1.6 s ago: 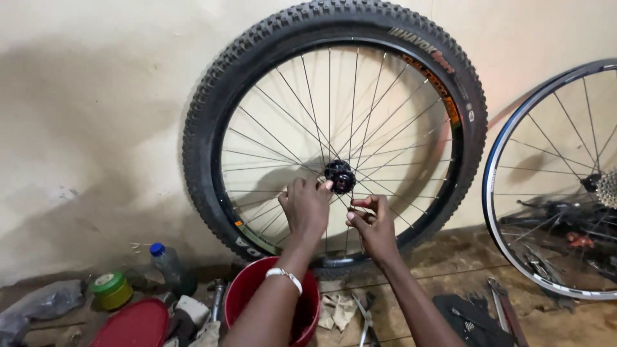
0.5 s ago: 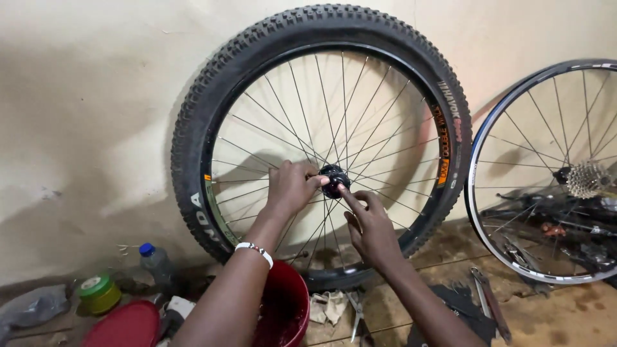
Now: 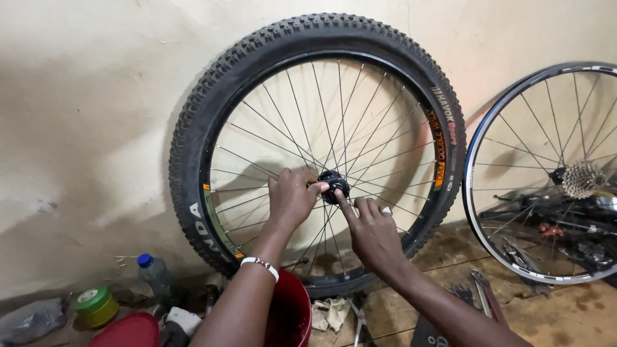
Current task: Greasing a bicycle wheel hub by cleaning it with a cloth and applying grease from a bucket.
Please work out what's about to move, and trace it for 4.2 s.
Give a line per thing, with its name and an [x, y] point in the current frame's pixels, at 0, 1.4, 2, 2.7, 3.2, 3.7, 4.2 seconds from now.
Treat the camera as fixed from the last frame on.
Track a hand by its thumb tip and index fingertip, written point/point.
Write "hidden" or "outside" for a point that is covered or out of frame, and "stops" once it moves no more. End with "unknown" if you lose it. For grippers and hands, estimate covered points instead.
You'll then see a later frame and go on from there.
right hand: [357, 219]/[340, 193] [336, 224]/[336, 193] [327, 215]/[331, 192] [339, 225]/[344, 202] [330, 223]/[340, 198] [350, 209]/[340, 196] [365, 194]/[367, 188]

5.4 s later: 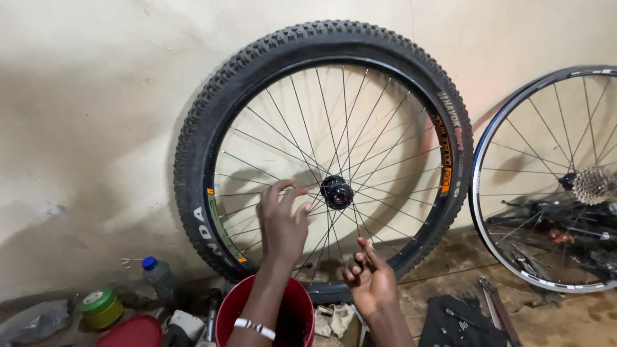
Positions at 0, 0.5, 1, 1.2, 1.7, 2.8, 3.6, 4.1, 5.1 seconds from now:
mountain bike wheel with black Kenda tire: [335, 192] [335, 192] [335, 192] [335, 192] [335, 192] [342, 186] [412, 245] [404, 260] [402, 172]
red grease bucket: [270, 314] [270, 314] [270, 314] [261, 317] [255, 321] [268, 318] stops
left hand: [304, 210]/[305, 196] [323, 249]/[323, 244] [211, 329]/[210, 314] [217, 340]/[212, 340] outside/[211, 345] [152, 210]/[191, 224] [131, 249]/[180, 233] [161, 234]/[171, 235] [176, 168]/[156, 114]
right hand: [371, 245]/[361, 239] [359, 259]/[344, 253] [360, 273]/[354, 267] [330, 284]/[325, 280] [308, 287]/[305, 282] [509, 161]/[479, 170] outside/[568, 179] outside/[587, 222] [576, 153]/[590, 117]

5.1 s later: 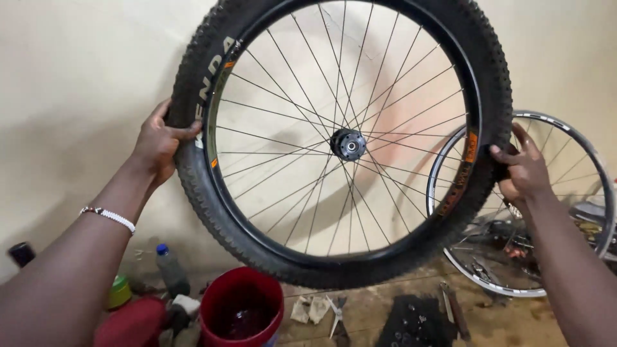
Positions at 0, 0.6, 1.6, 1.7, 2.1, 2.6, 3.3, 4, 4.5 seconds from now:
mountain bike wheel with black Kenda tire: [348, 145] [316, 163] [315, 170] [315, 170] [311, 167] [303, 170] stops
small beige cloth: [310, 308] [310, 308] [310, 308] [310, 308] [306, 230] [279, 140] [292, 148] [300, 170] [301, 168]
left hand: [197, 129]/[190, 96] [206, 153]/[189, 132] [246, 170]/[237, 166] [265, 170]/[261, 169] [296, 159]/[291, 152] [295, 166]/[291, 166] stops
right hand: [497, 150]/[509, 124] [421, 169]/[440, 147] [339, 247]/[336, 243] [314, 290]/[309, 276] [316, 255]/[315, 258] [299, 177]/[299, 172] [315, 169]/[318, 166] [322, 181]/[325, 180] [320, 178]/[323, 177]

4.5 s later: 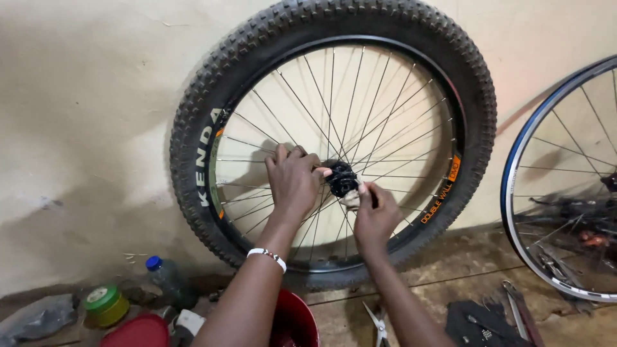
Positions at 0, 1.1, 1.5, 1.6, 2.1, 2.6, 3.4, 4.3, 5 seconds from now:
small beige cloth: [354, 196] [378, 167] [346, 162] [350, 159] [335, 158] [379, 230] outside stops
red grease bucket: [286, 321] [286, 321] [286, 321] [286, 321] [286, 321] [286, 321] [286, 321] outside [276, 336]
left hand: [327, 169]/[320, 168] [323, 170]/[318, 170] [324, 170]/[318, 169] [325, 170]/[319, 168] [324, 170]/[320, 168] [327, 170]/[321, 168] [224, 287]/[226, 299] [237, 289]/[250, 298] [251, 278]/[250, 283]
right hand: [361, 188]/[365, 185] [391, 162]/[392, 161] [349, 168]/[350, 167] [346, 176]/[348, 164] [331, 182]/[340, 159] [371, 222]/[373, 217] [294, 292]/[281, 294] [251, 325]/[247, 329] [299, 291]/[291, 278]

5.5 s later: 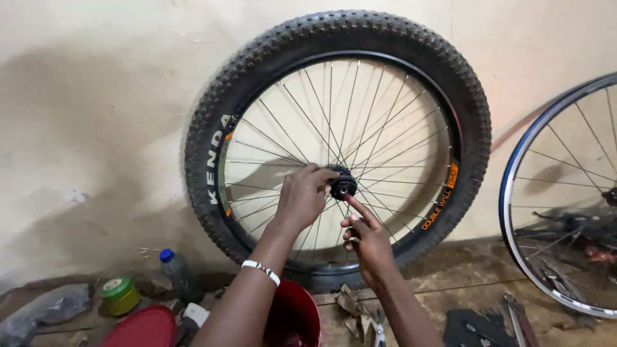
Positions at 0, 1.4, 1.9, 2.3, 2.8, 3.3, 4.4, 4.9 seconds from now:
left hand: [326, 187]/[338, 175] [320, 192]/[348, 184] [332, 218]/[341, 172] [328, 208]/[352, 174] [332, 196]/[362, 177] [331, 197]/[360, 179] [333, 202]/[358, 185] [328, 200]/[358, 182]
right hand: [353, 217]/[349, 198] [341, 208]/[346, 190] [360, 232]/[353, 216] [378, 240]/[371, 228] [343, 239]/[362, 200] [326, 238]/[357, 200] [343, 232]/[352, 206] [328, 227]/[346, 204]

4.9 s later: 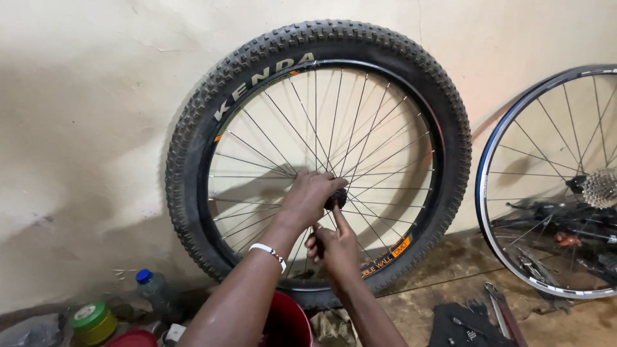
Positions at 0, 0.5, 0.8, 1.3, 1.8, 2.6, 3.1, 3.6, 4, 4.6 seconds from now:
red grease bucket: [282, 323] [282, 323] [282, 323] [282, 323] [282, 323] [264, 340] [263, 340] [258, 315] stops
left hand: [316, 202]/[344, 182] [316, 203]/[345, 180] [317, 201]/[345, 180] [323, 205]/[347, 182] [296, 198]/[315, 174] [219, 321]/[223, 313] [219, 321]/[223, 316] [235, 275]/[237, 270] [315, 223]/[295, 193] [307, 210]/[307, 184]
right hand: [319, 228]/[335, 204] [336, 225]/[341, 203] [329, 231]/[338, 204] [327, 229]/[328, 216] [329, 260]/[321, 257] [255, 318]/[247, 328] [252, 319]/[244, 332] [282, 292]/[271, 288] [352, 232]/[341, 220] [361, 228]/[356, 206]

